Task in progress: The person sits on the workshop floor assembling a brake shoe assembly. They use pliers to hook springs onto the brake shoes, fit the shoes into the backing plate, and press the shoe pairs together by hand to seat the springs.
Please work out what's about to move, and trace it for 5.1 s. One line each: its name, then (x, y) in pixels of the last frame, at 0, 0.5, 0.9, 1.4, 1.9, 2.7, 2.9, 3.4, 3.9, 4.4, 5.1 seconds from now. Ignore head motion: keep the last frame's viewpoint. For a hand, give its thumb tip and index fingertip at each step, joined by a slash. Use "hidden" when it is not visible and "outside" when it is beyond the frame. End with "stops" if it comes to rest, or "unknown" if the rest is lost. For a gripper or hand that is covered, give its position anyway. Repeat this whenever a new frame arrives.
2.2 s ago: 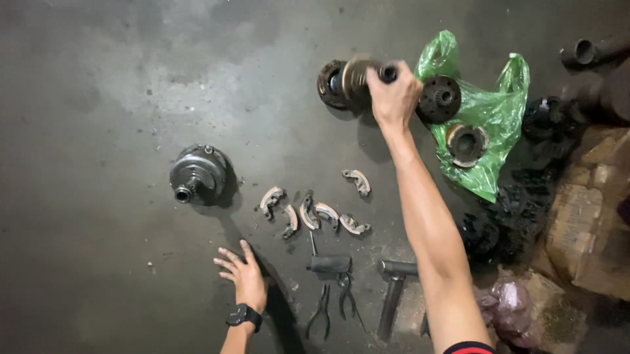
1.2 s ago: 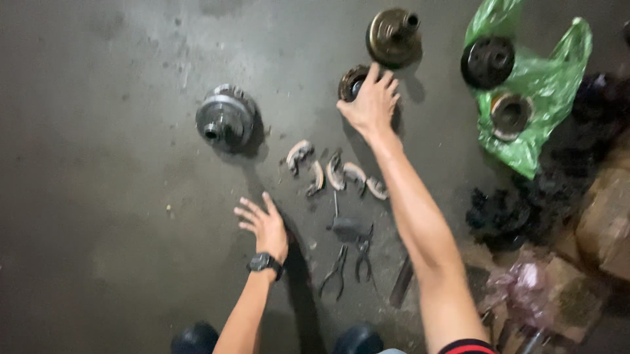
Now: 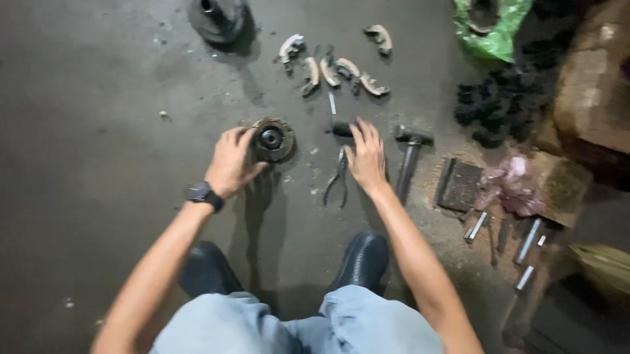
round dark backing plate with hub: (272, 140) (292, 144) (296, 156) (296, 158) (300, 165) (294, 157) (293, 156) (296, 161) stops
black-handled screwdriver: (342, 129) (343, 151) (313, 157) (305, 150) (300, 147) (325, 154) (312, 146) (305, 149) (303, 148) (309, 146) (337, 153)
left hand: (262, 167)/(256, 130) (286, 172)/(286, 118) (299, 182)/(278, 136) (300, 182)/(280, 139) (291, 150)/(288, 146) (289, 185)/(290, 137) (297, 175)/(269, 142) (288, 153)/(277, 136) (287, 145)/(286, 139) (289, 148)/(289, 142) (297, 186)/(298, 140)
right hand: (346, 149)/(354, 126) (335, 158)/(337, 138) (307, 159)/(304, 148) (304, 159)/(298, 146) (305, 157)/(299, 149) (313, 159)/(317, 146) (312, 154)/(310, 143) (308, 159)/(301, 145) (307, 158)/(298, 143) (303, 148)/(301, 144) (327, 153)/(328, 148)

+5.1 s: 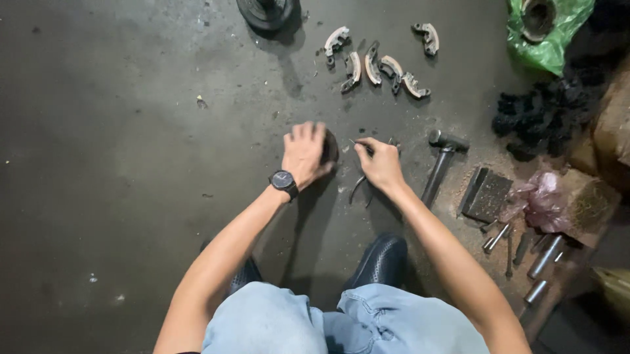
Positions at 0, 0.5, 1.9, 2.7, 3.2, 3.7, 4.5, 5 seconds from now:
round dark backing plate with hub: (328, 149) (324, 149) (323, 156) (320, 139) (311, 136) (313, 140) (309, 144) (321, 152)
black-handled screwdriver: (364, 147) (336, 139) (413, 132) (424, 145) (412, 159) stops
slip-joint pliers: (394, 149) (394, 149) (394, 149) (405, 172) (337, 179) (327, 171) (324, 171) (374, 167)
left hand: (322, 177)/(329, 129) (328, 164)/(307, 133) (329, 160)/(317, 131) (322, 158)/(305, 113) (306, 162)/(298, 115) (309, 165)/(304, 120) (287, 120)/(282, 121) (318, 169)/(314, 121)
right hand: (357, 146)/(359, 140) (337, 145)/(336, 135) (403, 136)/(411, 129) (413, 146)/(411, 146) (339, 185)/(335, 191) (322, 179)/(332, 185) (322, 177)/(331, 185) (358, 166)/(355, 168)

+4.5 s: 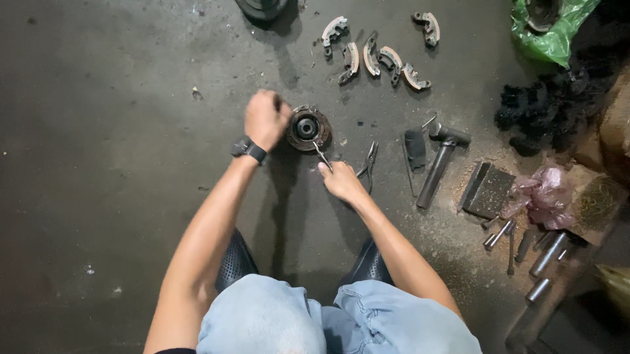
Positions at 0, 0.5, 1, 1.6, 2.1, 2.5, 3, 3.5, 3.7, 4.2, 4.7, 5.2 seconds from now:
round dark backing plate with hub: (307, 129) (319, 138) (316, 125) (314, 121) (311, 122) (311, 125) (311, 125) (312, 128) (319, 132) (316, 125) (317, 125) (318, 120)
slip-joint pliers: (323, 157) (372, 150) (339, 163) (328, 157) (327, 158) (326, 157) (329, 158) (347, 165) (346, 162) (342, 160) (332, 154) (331, 158)
left hand: (284, 105)/(280, 106) (317, 156)/(312, 106) (310, 153)/(307, 101) (320, 139)/(311, 111) (312, 131)/(310, 131) (303, 118)/(302, 115) (281, 120)/(273, 118) (312, 141)/(288, 110) (319, 156)/(311, 100) (312, 150)/(303, 102) (314, 151)/(309, 103) (318, 133)/(318, 131)
right hand: (321, 163)/(330, 172) (357, 149)/(354, 151) (337, 171)/(344, 183) (325, 165)/(330, 169) (323, 163)/(330, 171) (324, 164)/(329, 172) (325, 163)/(331, 169) (347, 178)/(356, 186) (346, 171)/(347, 181) (341, 170)/(346, 179) (330, 163)/(337, 170) (330, 163)/(331, 165)

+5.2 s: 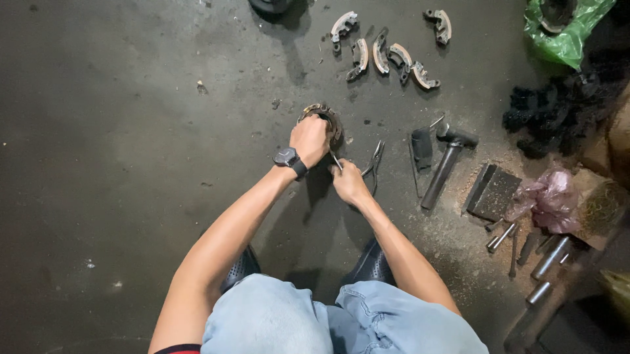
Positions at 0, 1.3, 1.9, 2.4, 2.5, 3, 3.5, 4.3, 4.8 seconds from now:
round dark backing plate with hub: (324, 122) (321, 141) (321, 141) (321, 141) (321, 141) (320, 142) (322, 142) (329, 152) (319, 151)
slip-joint pliers: (336, 161) (373, 125) stops
steel hammer: (446, 163) (446, 163) (446, 163) (446, 163) (452, 161) (412, 171) (353, 147) (363, 148) (364, 148)
thin retaining ring with three tabs: (322, 118) (324, 144) (314, 130) (273, 118) stops
shiny steel ring washer: hidden hidden hidden hidden hidden hidden hidden (324, 143) (274, 111)
left hand: (324, 136)/(323, 133) (301, 143)/(294, 142) (288, 137)/(291, 138) (263, 123)/(248, 123) (282, 139)/(269, 118) (323, 162)/(310, 115) (329, 171)/(314, 119) (327, 140)/(323, 125) (252, 106)/(252, 101)
right hand: (335, 166)/(335, 168) (336, 155)/(336, 157) (344, 153)/(342, 153) (410, 152)/(412, 151) (444, 157)/(464, 150) (399, 184)/(399, 182) (347, 178)/(352, 151) (360, 171)/(364, 154) (363, 172)/(367, 153)

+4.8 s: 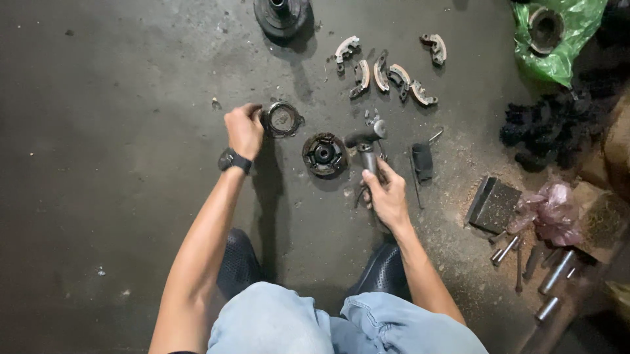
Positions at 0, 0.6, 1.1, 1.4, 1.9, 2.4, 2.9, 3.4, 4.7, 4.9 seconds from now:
round dark backing plate with hub: (324, 154) (325, 155) (334, 151) (341, 154) (345, 149) (339, 160) stops
steel hammer: (367, 150) (339, 160) (359, 155) (401, 151) (395, 167) (465, 149) (455, 165) stops
dark spring-linked brake shoes: (327, 144) (335, 144) (341, 144) (345, 143) (345, 137) (337, 139) (327, 138) (329, 156) (336, 144) (330, 138)
left hand: (261, 113)/(261, 108) (334, 176)/(317, 124) (343, 167)/(323, 113) (343, 173)/(324, 123) (323, 166)/(320, 118) (315, 157)/(308, 143) (310, 154)/(305, 140) (317, 157)/(319, 142) (323, 149)/(316, 143) (321, 141)/(313, 133)
right hand: (366, 174)/(370, 156) (344, 176)/(351, 151) (356, 181)/(365, 157) (394, 174)/(404, 151) (386, 186)/(392, 168) (451, 157)/(467, 144) (332, 146)/(333, 122) (334, 162)/(338, 149) (345, 159)/(341, 148) (338, 154)/(338, 143)

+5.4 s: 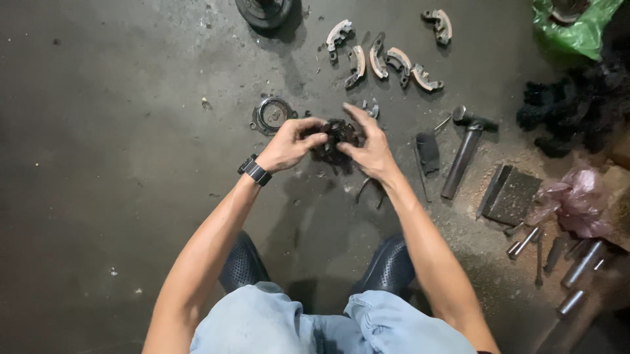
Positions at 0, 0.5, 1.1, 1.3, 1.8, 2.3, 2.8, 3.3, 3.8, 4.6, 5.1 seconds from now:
dark spring-linked brake shoes: (336, 133) (336, 124) (317, 133) (319, 133) (326, 128) (329, 131) (331, 141) (335, 142) (326, 125) (325, 134) (309, 137)
left hand: (325, 137)/(328, 127) (328, 131)/(330, 123) (281, 155)/(278, 152) (281, 152)/(279, 143) (309, 158)/(308, 158) (314, 136)/(317, 130) (317, 150)/(319, 137) (312, 137)/(310, 126) (317, 130)/(318, 123) (326, 149)/(325, 143) (308, 136)/(314, 122)
right hand: (342, 142)/(351, 105) (343, 126)/(342, 123) (340, 115)/(345, 103) (329, 143)/(328, 117) (335, 134)/(337, 139) (326, 153)/(339, 131) (332, 155)/(327, 143) (351, 131)/(354, 127) (352, 128)/(353, 124) (339, 143)/(335, 142) (364, 119)/(367, 108)

